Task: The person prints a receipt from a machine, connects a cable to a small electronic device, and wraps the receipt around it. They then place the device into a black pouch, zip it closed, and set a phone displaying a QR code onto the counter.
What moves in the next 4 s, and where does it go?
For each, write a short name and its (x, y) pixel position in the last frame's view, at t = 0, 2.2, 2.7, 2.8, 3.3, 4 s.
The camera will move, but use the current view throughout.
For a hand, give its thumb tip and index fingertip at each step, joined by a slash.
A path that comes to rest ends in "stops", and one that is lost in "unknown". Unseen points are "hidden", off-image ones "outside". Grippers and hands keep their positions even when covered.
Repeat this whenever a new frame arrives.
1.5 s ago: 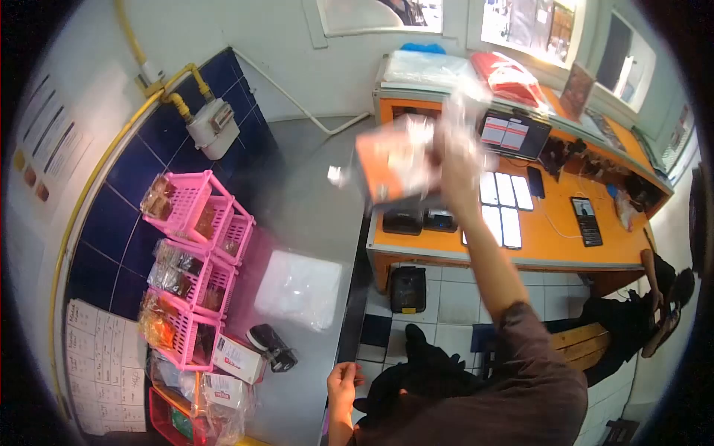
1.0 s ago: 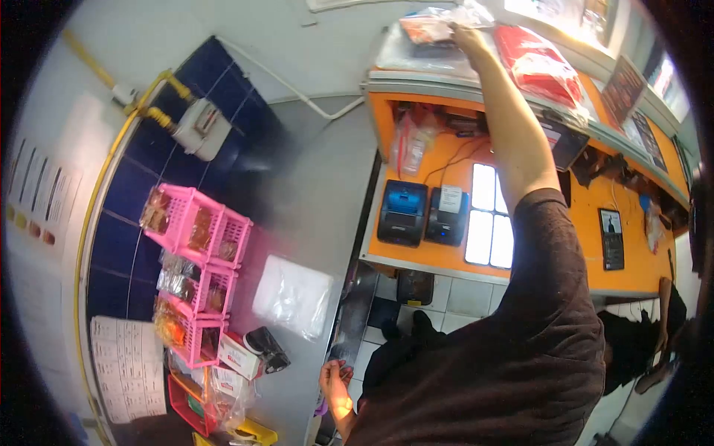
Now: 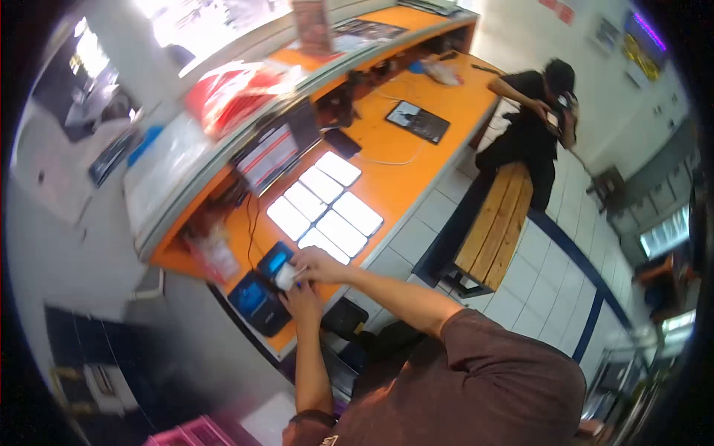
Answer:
white printed receipt: (287, 277) (483, 88) (486, 95) (488, 97) (493, 101) (501, 106)
left hand: (313, 281)/(303, 272) (482, 89)/(481, 90) (485, 93)/(481, 88) (486, 95)/(482, 88) (492, 104)/(491, 101) (498, 107)/(497, 106)
right hand: (296, 276)/(298, 269) (506, 202)/(503, 204) (497, 191)/(495, 205) (499, 190)/(499, 205) (502, 177)/(497, 191) (501, 177)/(499, 192)

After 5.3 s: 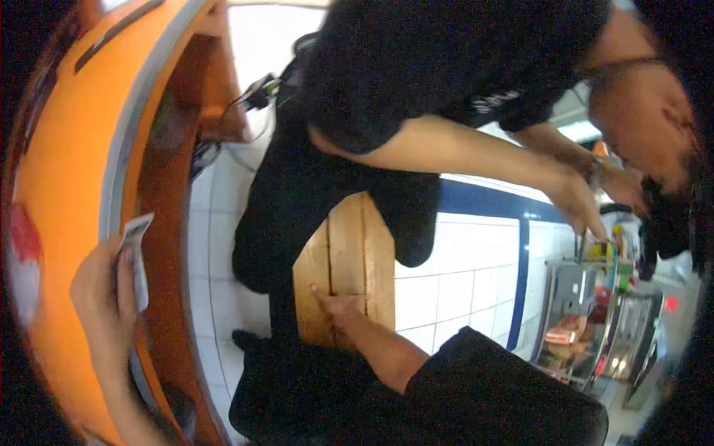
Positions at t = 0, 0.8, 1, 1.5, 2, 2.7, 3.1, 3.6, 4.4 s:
left hand: (122, 245)/(121, 234) (121, 243)/(118, 229) (122, 247)/(118, 232) (126, 246)/(124, 234) (127, 245)/(125, 251) (129, 246)/(126, 256) (131, 246)/(124, 261) (130, 250)/(122, 255) (123, 247)/(122, 238)

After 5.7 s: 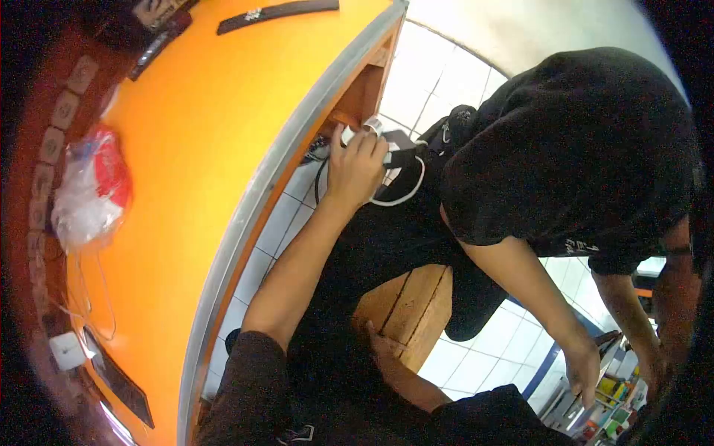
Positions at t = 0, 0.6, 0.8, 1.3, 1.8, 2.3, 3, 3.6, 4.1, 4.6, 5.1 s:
white printed receipt: (368, 132) (397, 160) (399, 148) (403, 151) (410, 229) (390, 238) (401, 231) (409, 226) (407, 221) (422, 205) (406, 226)
small black electronic box: (398, 152) hidden hidden hidden (415, 250) (410, 259) (411, 252) (400, 273) (414, 254) (412, 256) (407, 252)
short white cable: (415, 187) (427, 220) (432, 213) (433, 196) (445, 268) (445, 261) (461, 257) (442, 293) (438, 278) (451, 277) (449, 269)
left hand: (382, 154)/(383, 141) (396, 181)/(402, 170) (394, 175)/(398, 163) (406, 178)/(406, 168) (408, 256)/(408, 249) (417, 275)/(396, 241) (408, 214)/(410, 223) (429, 208)/(426, 207) (431, 206)/(427, 210) (440, 187)/(434, 194) (427, 218)/(422, 219)
right hand: (356, 331)/(369, 321) (361, 331)/(364, 320) (405, 237)/(397, 230) (442, 194)/(431, 201) (453, 265)/(445, 277) (449, 264)/(439, 270) (425, 251)/(408, 239) (388, 288)/(403, 257) (401, 261)/(419, 238) (397, 259)/(412, 244) (398, 249)/(415, 234)

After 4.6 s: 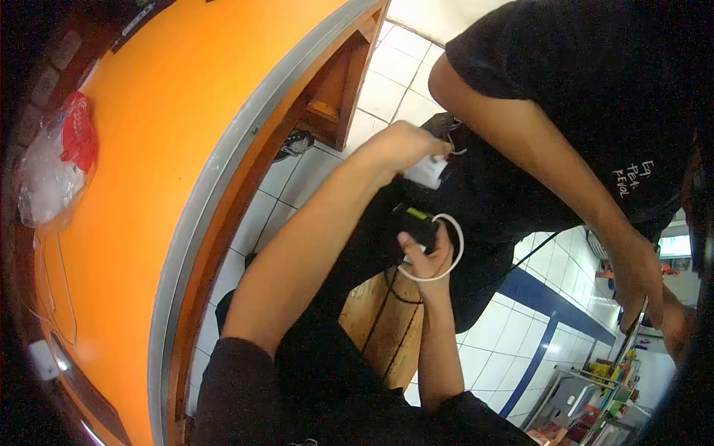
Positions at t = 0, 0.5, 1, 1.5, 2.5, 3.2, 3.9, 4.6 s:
white printed receipt: (425, 171) (409, 195) (409, 191) (435, 173) (407, 209) (393, 202) (394, 203) (338, 231)
small black electronic box: (416, 230) (411, 225) (408, 233) (431, 217) (411, 239) (407, 232) (413, 225) (404, 225)
short white cable: (460, 252) (456, 243) (458, 245) (471, 241) (448, 254) (444, 248) (449, 242) (458, 243)
left hand: (445, 149)/(438, 158) (433, 182)/(424, 187) (440, 186)/(428, 189) (457, 149)/(456, 159) (427, 205)/(425, 202) (422, 199)/(422, 199) (425, 193)/(422, 196) (337, 235)/(342, 226)
right hand: (401, 233)/(414, 217) (402, 220)/(417, 206) (408, 223)/(412, 212) (421, 227)/(456, 186) (390, 238)/(419, 213) (393, 227)/(420, 208) (397, 218)/(424, 201) (407, 220)/(423, 203)

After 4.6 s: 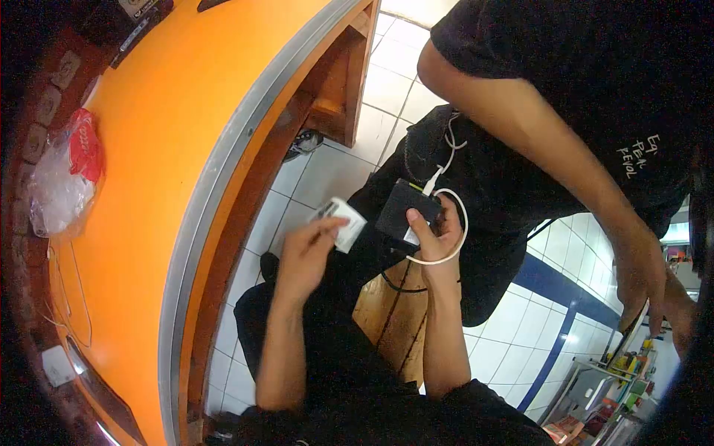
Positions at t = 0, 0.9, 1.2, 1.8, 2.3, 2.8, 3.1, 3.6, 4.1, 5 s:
white printed receipt: (341, 223) (401, 273) (314, 265) (242, 302) (238, 307) (234, 312) (219, 327) (212, 335) hidden hidden
small black electronic box: (407, 214) (420, 219) (414, 219) (439, 225) (460, 221) (467, 185) (462, 190) hidden hidden hidden
short white cable: (464, 231) (470, 226) (463, 231) (453, 234) (425, 239) (433, 226) (427, 220) (410, 184) stops
left hand: (340, 226)/(346, 218) (395, 253)/(401, 266) (323, 271)/(319, 262) (275, 305)/(242, 291) (265, 312)/(248, 306) (254, 311)/(236, 305) (251, 329)/(222, 316) (241, 330)/(211, 319) (244, 304)/(230, 300) (246, 301)/(231, 297)
right hand: (410, 208)/(426, 191) (417, 210)/(429, 206) (422, 210)/(422, 204) (470, 218)/(435, 201) (473, 217)/(436, 190) (479, 183)/(446, 183) (479, 183)/(444, 169) (457, 203)/(432, 188) (470, 208)/(447, 189) (476, 212)/(445, 184)

